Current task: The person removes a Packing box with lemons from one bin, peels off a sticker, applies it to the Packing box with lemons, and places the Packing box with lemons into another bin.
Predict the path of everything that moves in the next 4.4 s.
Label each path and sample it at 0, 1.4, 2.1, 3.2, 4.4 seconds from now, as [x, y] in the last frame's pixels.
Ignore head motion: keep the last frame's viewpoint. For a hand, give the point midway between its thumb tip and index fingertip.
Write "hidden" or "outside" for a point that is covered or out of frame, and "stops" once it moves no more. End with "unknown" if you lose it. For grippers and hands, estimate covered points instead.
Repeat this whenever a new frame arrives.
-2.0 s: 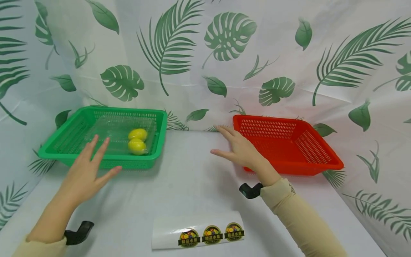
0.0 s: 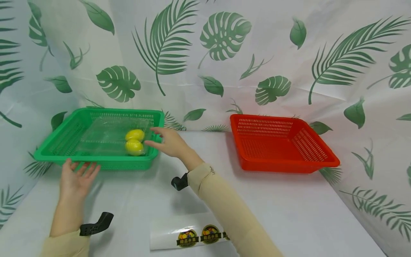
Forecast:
right hand: [155, 136] [142, 137] [143, 134] [146, 133] [146, 130]

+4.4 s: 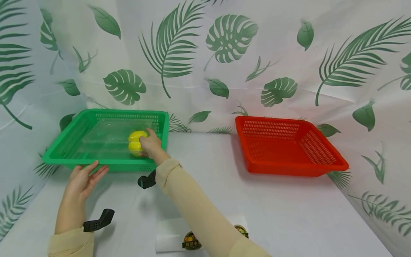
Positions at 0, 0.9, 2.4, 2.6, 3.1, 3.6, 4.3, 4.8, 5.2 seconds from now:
clear plastic box with lemons: [118, 138] [120, 134] [147, 137] [152, 140] [168, 142] [184, 146] [199, 156] [203, 161] [205, 165]
right hand: [152, 132] [157, 127] [193, 129] [199, 132] [214, 136] [229, 143] [243, 156] [244, 163] [244, 166]

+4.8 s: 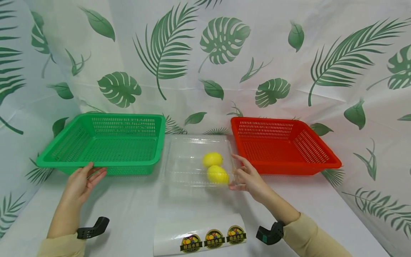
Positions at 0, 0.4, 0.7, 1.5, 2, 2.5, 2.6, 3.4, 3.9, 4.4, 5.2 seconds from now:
clear plastic box with lemons: [198, 162] [201, 166] [201, 169] stops
left hand: [102, 162] [101, 162] [101, 163] [101, 162] [103, 162] [114, 171] [118, 173] [143, 190] [154, 202] [163, 216] [162, 232]
right hand: [239, 163] [240, 166] [240, 168] [239, 170] [242, 168] [248, 172] [249, 173] [251, 182] [239, 188] [228, 197] [207, 216]

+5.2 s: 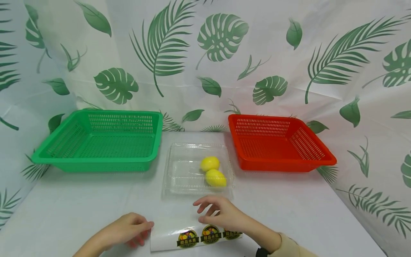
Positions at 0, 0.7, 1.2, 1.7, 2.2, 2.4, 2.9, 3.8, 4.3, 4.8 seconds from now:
left hand: [159, 229] [163, 230] [169, 227] [175, 221] [176, 220] [176, 222] [177, 223] [175, 220] [174, 219] [172, 223]
right hand: [203, 212] [195, 223] [193, 226] [191, 227] [190, 229] [191, 229] [193, 230] [193, 228] stops

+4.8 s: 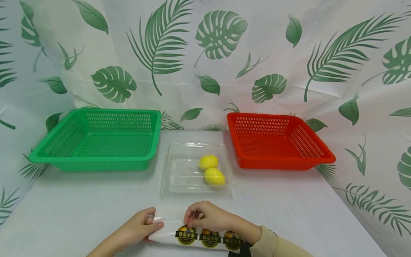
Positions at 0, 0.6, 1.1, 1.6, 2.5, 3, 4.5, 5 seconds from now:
round black and gold sticker: [186, 235] [187, 232] [194, 226] [199, 218] [204, 210] [202, 209] [197, 196] [197, 187]
left hand: [171, 222] [170, 221] [168, 220] [170, 221] [168, 205] [184, 202] [195, 196] [195, 187]
right hand: [194, 225] [198, 223] [205, 217] [210, 211] [214, 202] [211, 199] [210, 191] [211, 184]

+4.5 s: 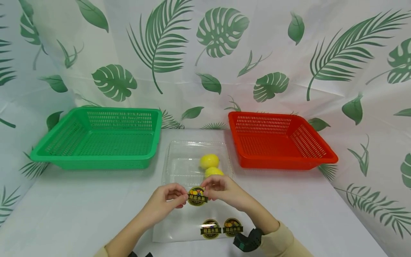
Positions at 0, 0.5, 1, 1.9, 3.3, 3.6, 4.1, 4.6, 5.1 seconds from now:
round black and gold sticker: [197, 196] [197, 187] [198, 173] [198, 158] stops
left hand: [195, 196] [195, 186] [197, 172] [197, 157] [199, 158] [199, 158] [198, 158] [199, 156] [203, 155]
right hand: [210, 191] [211, 184] [213, 171] [212, 157] stops

